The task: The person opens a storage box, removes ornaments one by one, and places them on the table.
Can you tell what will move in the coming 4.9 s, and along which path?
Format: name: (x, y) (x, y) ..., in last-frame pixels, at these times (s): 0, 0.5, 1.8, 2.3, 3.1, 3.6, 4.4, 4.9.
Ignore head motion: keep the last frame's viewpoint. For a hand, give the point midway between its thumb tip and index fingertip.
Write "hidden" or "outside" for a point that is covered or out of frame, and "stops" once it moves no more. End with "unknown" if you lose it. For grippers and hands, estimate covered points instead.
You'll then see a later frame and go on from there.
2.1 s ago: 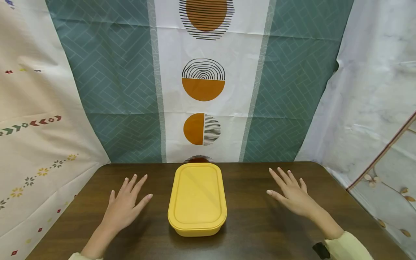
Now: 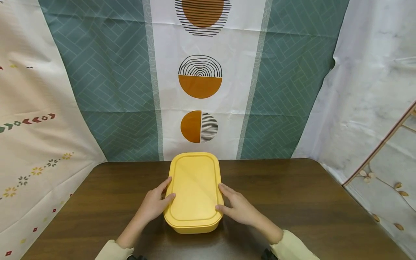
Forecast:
yellow plastic lid: (194, 188) (175, 188) (121, 209) (123, 213) stops
left hand: (171, 186) (151, 185) (96, 206) (101, 210) (112, 203) (144, 192) (175, 198) (175, 198)
right hand: (215, 195) (198, 194) (138, 213) (139, 221) (142, 217) (182, 198) (194, 216) (195, 215)

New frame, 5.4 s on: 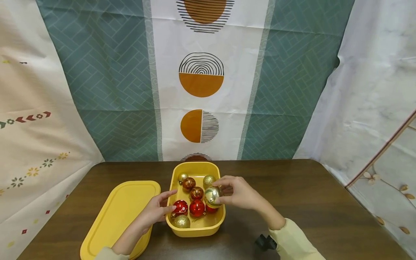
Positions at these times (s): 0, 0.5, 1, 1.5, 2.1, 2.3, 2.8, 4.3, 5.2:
shiny pale gold ball ornament: (213, 196) (240, 190) (243, 197) stops
shiny red ball ornament: (197, 208) (197, 208) (197, 208) (197, 208) (197, 208) (197, 208) (196, 207) (214, 190) (244, 201)
right hand: (212, 194) (239, 188) (242, 193) (241, 193) (217, 191) (205, 195) (191, 206) (211, 191) (244, 203)

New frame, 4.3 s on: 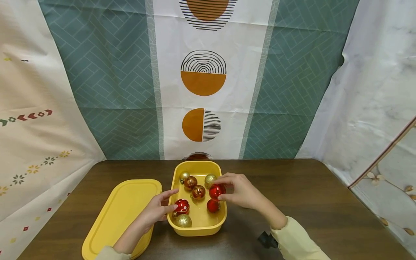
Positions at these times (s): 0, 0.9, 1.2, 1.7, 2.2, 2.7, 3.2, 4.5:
shiny red ball ornament: (217, 191) (248, 203) (250, 207) (248, 212) (247, 211) (262, 211) stops
right hand: (213, 191) (246, 203) (248, 208) (247, 211) (247, 210) (237, 203) (207, 205) (180, 222)

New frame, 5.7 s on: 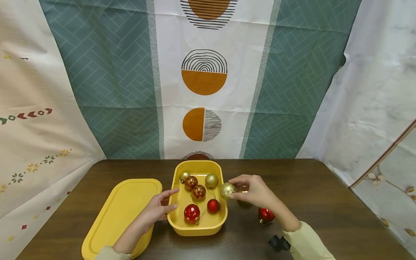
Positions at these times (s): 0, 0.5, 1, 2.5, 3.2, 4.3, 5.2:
gold glitter ball ornament: (228, 191) (257, 184) (265, 190) (263, 197) stops
red polka-dot ball ornament: (192, 213) (192, 213) (192, 213) (192, 213) (192, 213) (190, 213) (211, 198)
right hand: (227, 191) (258, 184) (266, 189) (255, 187) (216, 196) (187, 213) (209, 197)

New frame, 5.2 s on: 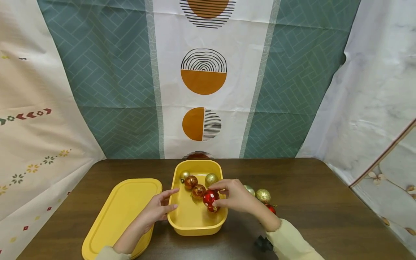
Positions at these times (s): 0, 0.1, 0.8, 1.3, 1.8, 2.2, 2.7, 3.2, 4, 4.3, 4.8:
red polka-dot ball ornament: (211, 199) (216, 196) (244, 198) (251, 205) (249, 207) (248, 209) stops
right hand: (208, 197) (214, 196) (242, 197) (249, 205) (247, 207) (246, 208) (242, 201) (215, 195) (194, 190) stops

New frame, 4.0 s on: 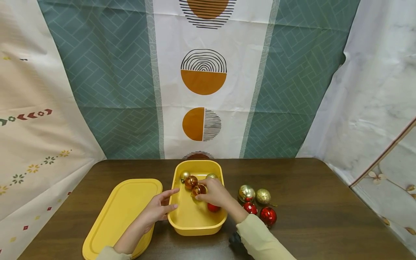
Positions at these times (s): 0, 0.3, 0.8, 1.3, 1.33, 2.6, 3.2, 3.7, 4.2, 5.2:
shiny copper ball ornament: (199, 191) (199, 192) (198, 193) (203, 190) (205, 189) (283, 173) (285, 177) stops
right hand: (194, 190) (194, 191) (194, 192) (201, 189) (203, 189) (284, 172) (287, 178) (287, 179) (285, 174) (232, 189)

